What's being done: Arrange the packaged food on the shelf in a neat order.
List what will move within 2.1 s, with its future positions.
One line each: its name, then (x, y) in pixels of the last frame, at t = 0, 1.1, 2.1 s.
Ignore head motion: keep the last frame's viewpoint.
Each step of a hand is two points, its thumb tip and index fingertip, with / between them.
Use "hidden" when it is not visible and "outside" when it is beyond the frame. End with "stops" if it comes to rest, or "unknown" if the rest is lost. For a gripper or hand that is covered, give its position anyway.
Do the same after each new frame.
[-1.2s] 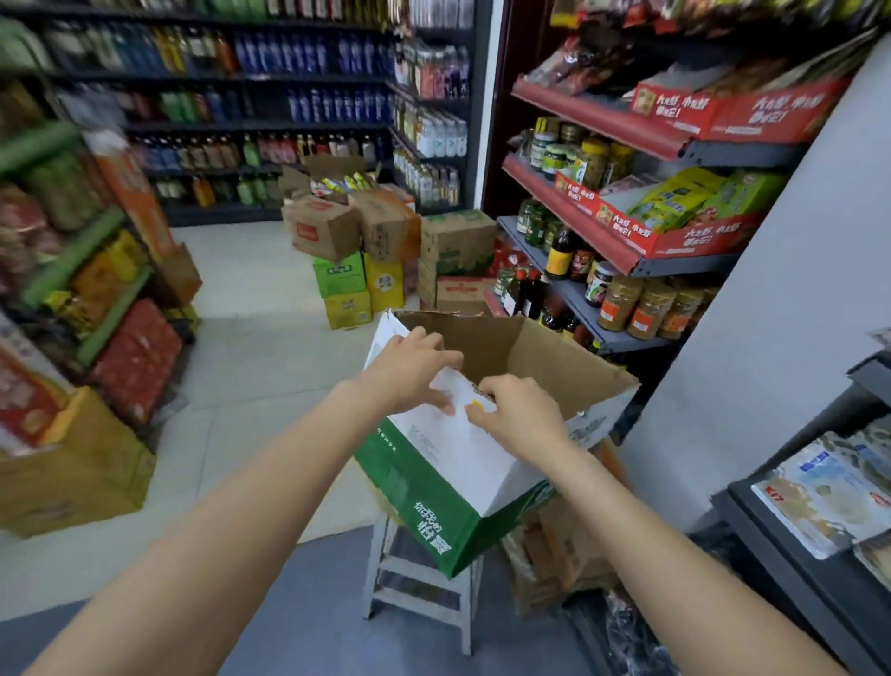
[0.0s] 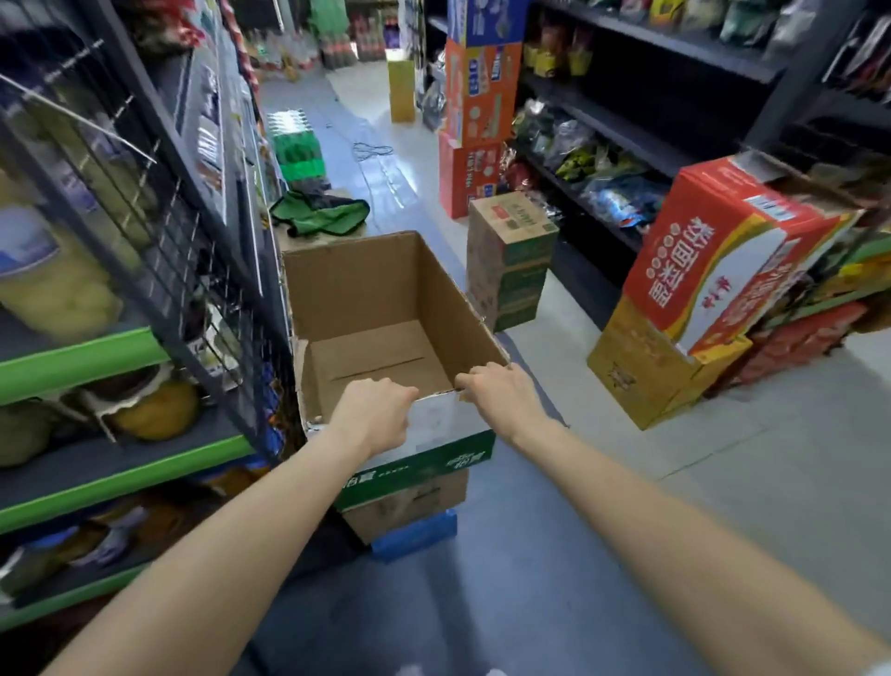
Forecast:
open green and white cardboard box: (383, 360) (360, 349) (360, 352)
left hand: (400, 407)/(409, 396) (379, 413)/(392, 406) (381, 424)/(389, 411)
right hand: (475, 385)/(458, 379) (443, 397)/(429, 392) (441, 407)/(422, 392)

